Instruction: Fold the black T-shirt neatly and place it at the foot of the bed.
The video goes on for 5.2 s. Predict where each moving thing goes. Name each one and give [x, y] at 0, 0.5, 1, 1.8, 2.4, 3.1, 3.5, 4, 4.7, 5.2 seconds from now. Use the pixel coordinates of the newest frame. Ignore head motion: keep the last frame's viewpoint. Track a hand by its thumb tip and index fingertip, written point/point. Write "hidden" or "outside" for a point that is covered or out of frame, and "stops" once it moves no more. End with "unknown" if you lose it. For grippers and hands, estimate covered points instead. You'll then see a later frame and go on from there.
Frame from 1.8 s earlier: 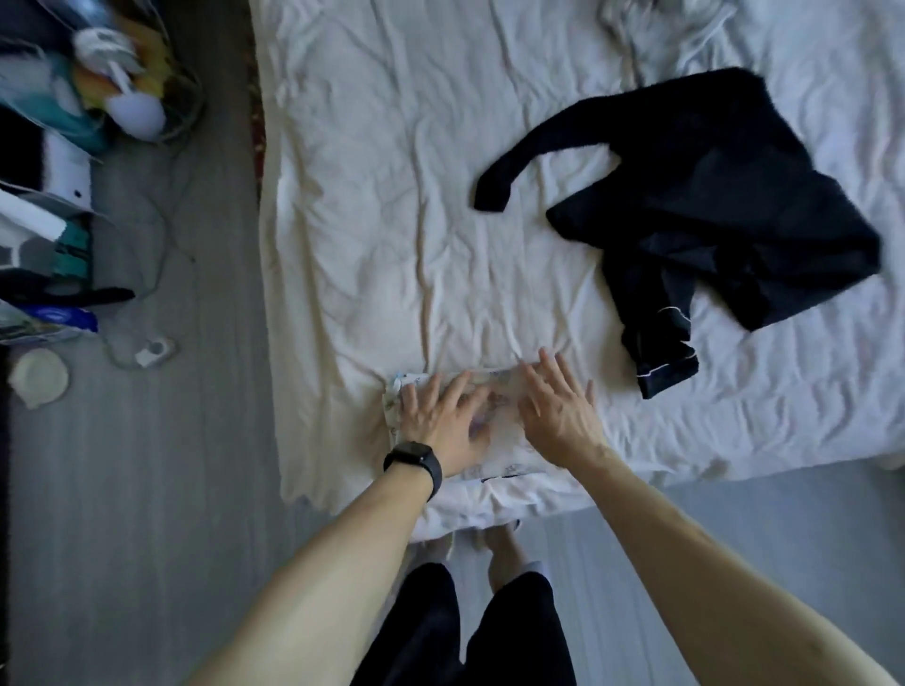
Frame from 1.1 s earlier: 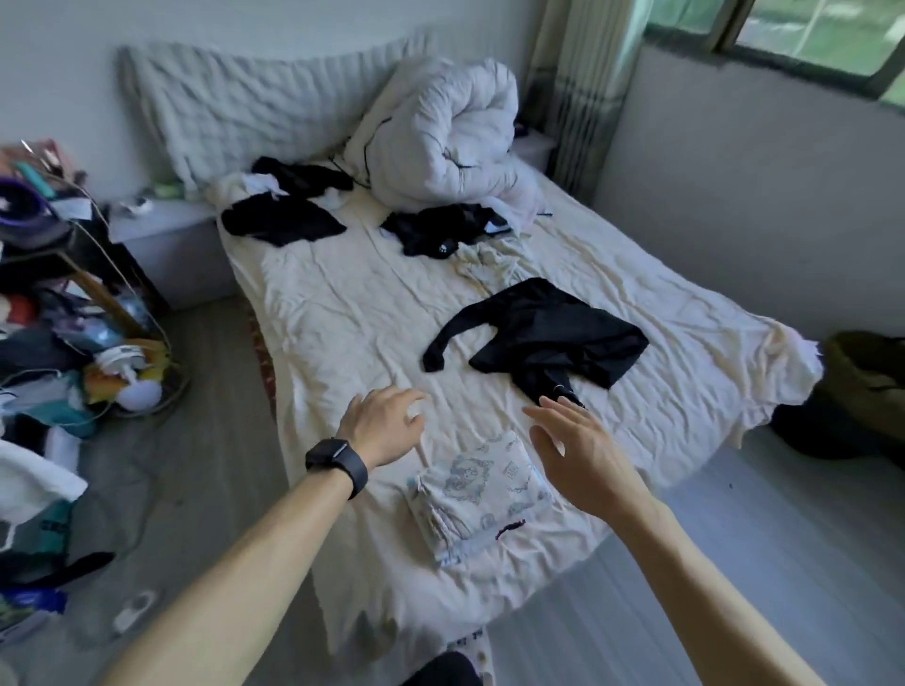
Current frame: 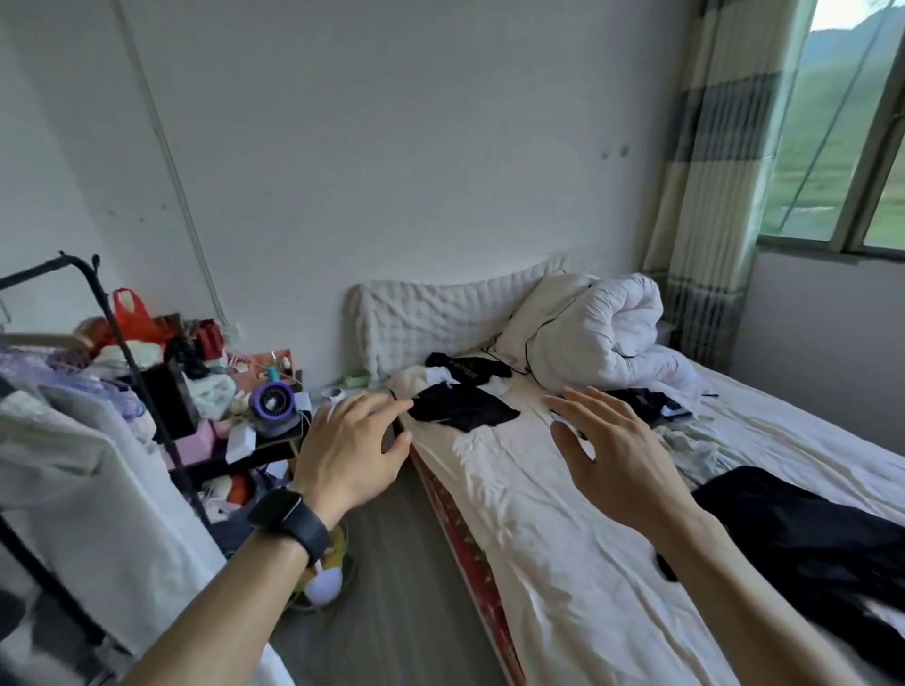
black T-shirt with butterfly print: [461, 406] [461, 406] [461, 406] [461, 406] [463, 406] [457, 388] [466, 384] [486, 354] [530, 298] [524, 302]
left hand: [406, 434]/[407, 402] [385, 339]/[387, 329] [384, 315]/[387, 312] [410, 375]/[413, 377] [416, 375]/[423, 372] [437, 356]/[436, 359] [459, 362]/[459, 362] [487, 306]/[490, 304] [502, 239]/[508, 244] [492, 253]/[502, 255]
right hand: [558, 423]/[547, 403] [484, 328]/[479, 319] [456, 304]/[456, 302] [441, 364]/[441, 366] [440, 377]/[449, 381] [441, 365]/[444, 366] [442, 359]/[449, 355] [486, 327]/[492, 329] [557, 248]/[552, 252] [542, 277]/[543, 273]

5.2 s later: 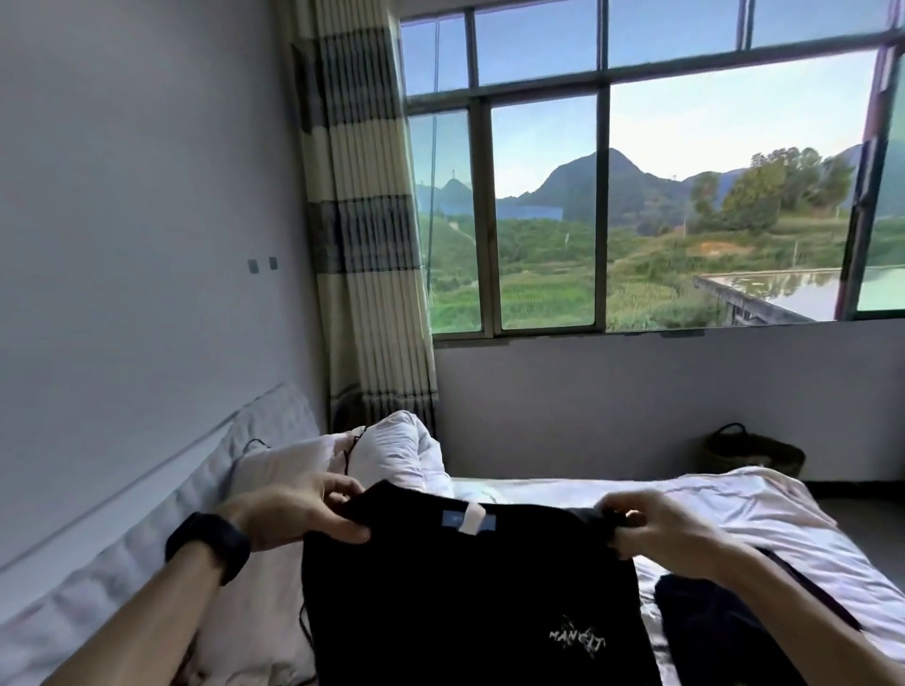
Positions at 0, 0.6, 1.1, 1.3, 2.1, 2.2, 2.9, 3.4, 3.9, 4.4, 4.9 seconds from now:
black T-shirt with butterfly print: [478, 608] outside outside outside outside outside outside outside outside outside outside
left hand: [366, 542]/[365, 522] [310, 571]/[307, 571] outside outside [365, 631]/[356, 642] [384, 647]/[372, 633] outside outside outside outside outside
right hand: [606, 550]/[599, 536] [606, 571]/[626, 572] outside outside [567, 639]/[577, 635] [549, 652]/[561, 634] outside outside outside outside outside

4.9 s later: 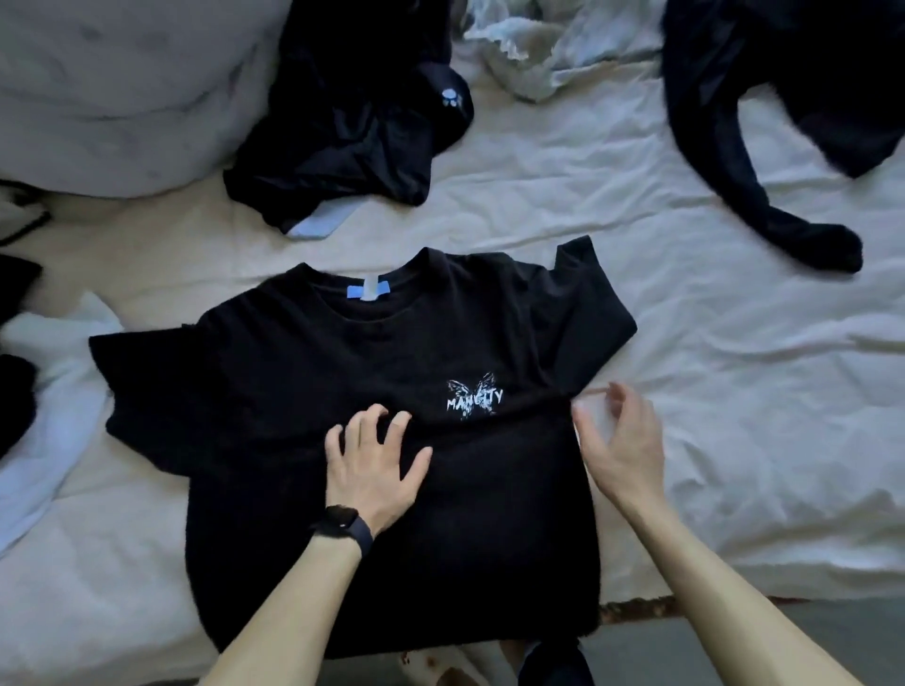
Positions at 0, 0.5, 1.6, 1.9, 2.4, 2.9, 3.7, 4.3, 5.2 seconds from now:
black T-shirt with butterfly print: [393, 467] [439, 440] [475, 452] [404, 459] [422, 458] [435, 452] [398, 452] [398, 452] [343, 448]
left hand: [425, 452]/[401, 423] [592, 251]/[587, 250] [680, 263]/[695, 271] [430, 318]/[464, 335] [544, 277]/[513, 284] [560, 268]/[535, 271] [505, 421]/[455, 347] [165, 459]/[124, 451] [120, 425]/[123, 421]
right hand: [580, 401]/[610, 384] [652, 338]/[656, 343] [654, 385]/[658, 391] [525, 448]/[519, 429] [555, 386]/[542, 405] [525, 395]/[525, 416] [488, 332]/[499, 284] [252, 417]/[252, 370] [135, 350]/[138, 343]

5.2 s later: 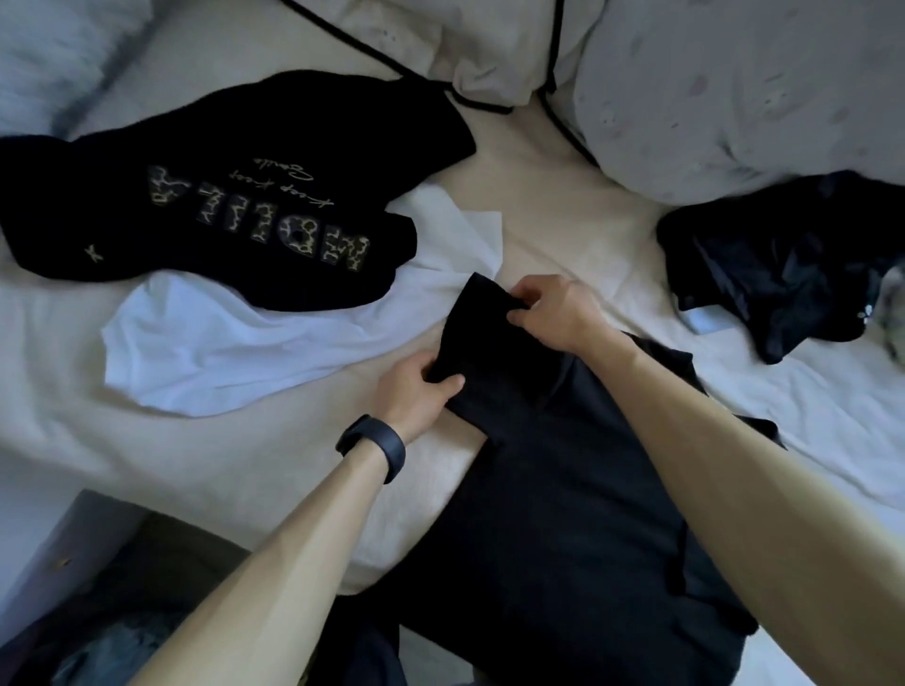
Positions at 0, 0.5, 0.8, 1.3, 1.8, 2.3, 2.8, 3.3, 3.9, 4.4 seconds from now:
black T-shirt with butterfly print: [580, 509] [591, 549] [614, 546] [601, 538] [600, 542] [600, 542] [600, 542] [600, 542] [583, 634] outside
left hand: [464, 372]/[455, 362] [543, 575]/[579, 553] [509, 509]/[545, 452] [524, 467]/[514, 440] [578, 444]/[579, 393] [622, 479]/[635, 418] [604, 533]/[622, 480] [474, 582]/[413, 543] outside outside
right hand: [511, 313]/[507, 302] [670, 499]/[647, 485] [633, 417]/[646, 410] [592, 352]/[600, 341] [654, 452]/[663, 434] [706, 524]/[722, 492] [696, 563]/[730, 533] outside outside outside

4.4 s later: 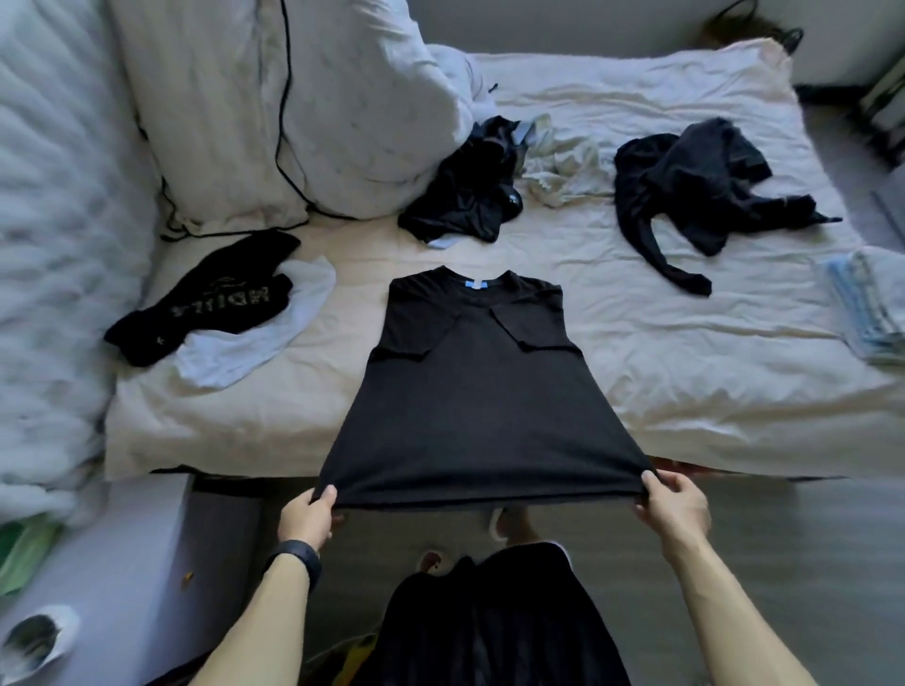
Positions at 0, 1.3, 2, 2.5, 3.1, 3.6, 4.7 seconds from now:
black T-shirt with butterfly print: [481, 389] [478, 347] [476, 348] [477, 340] [477, 346] [475, 347] [472, 361]
left hand: [329, 488]/[334, 497] [370, 307]/[369, 316] [390, 288]/[386, 294] [399, 291]/[384, 284] [413, 359]/[391, 339] [368, 389]/[360, 403] [452, 391]/[445, 364]
right hand: [644, 476]/[645, 478] [600, 325]/[601, 331] [571, 303]/[571, 308] [562, 302]/[574, 300] [540, 357]/[566, 346] [571, 404]/[571, 411] [538, 351]/[541, 329]

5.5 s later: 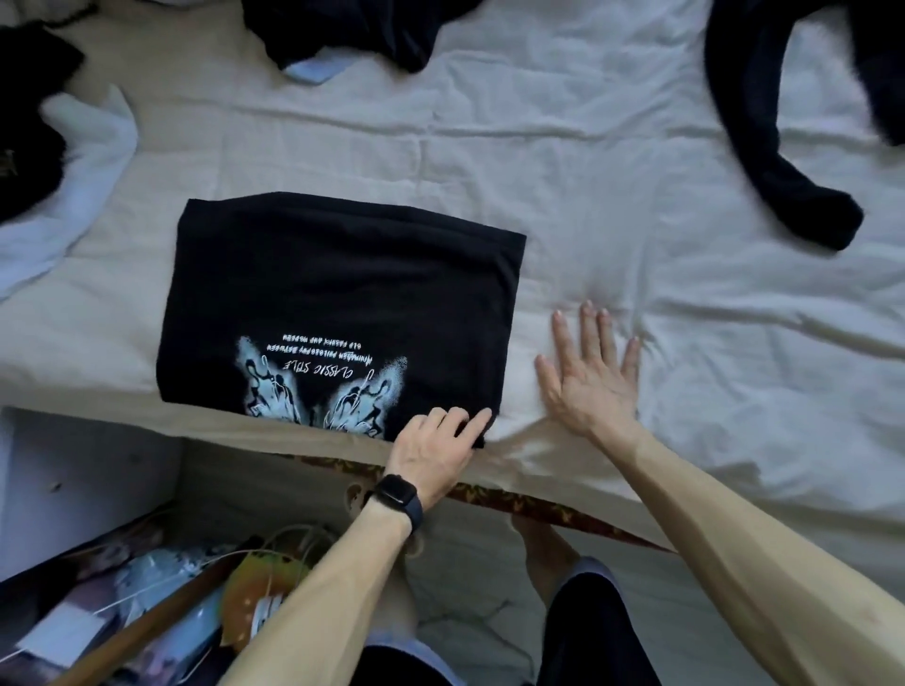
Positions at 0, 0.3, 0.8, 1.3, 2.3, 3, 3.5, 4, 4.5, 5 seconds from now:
black T-shirt with butterfly print: [339, 318] [342, 315] [320, 316] [244, 314] [220, 300] [246, 305] [225, 373] [179, 434] [220, 362] [245, 352]
left hand: [466, 451]/[481, 407] [419, 412]/[425, 391] [389, 411]/[403, 394] [221, 393]/[226, 374] [157, 393]/[159, 388] [163, 373]/[178, 380] [143, 443]/[145, 445] [92, 493]/[94, 459] [133, 326]/[146, 340] [162, 308]/[164, 314]
right hand: [544, 355]/[564, 310] [546, 363]/[566, 322] [479, 286]/[484, 294] [339, 236]/[341, 226] [148, 250]/[179, 243] [274, 393]/[290, 404] [265, 459]/[283, 476] [246, 517]/[243, 498] [285, 332]/[293, 349] [307, 297]/[338, 309]

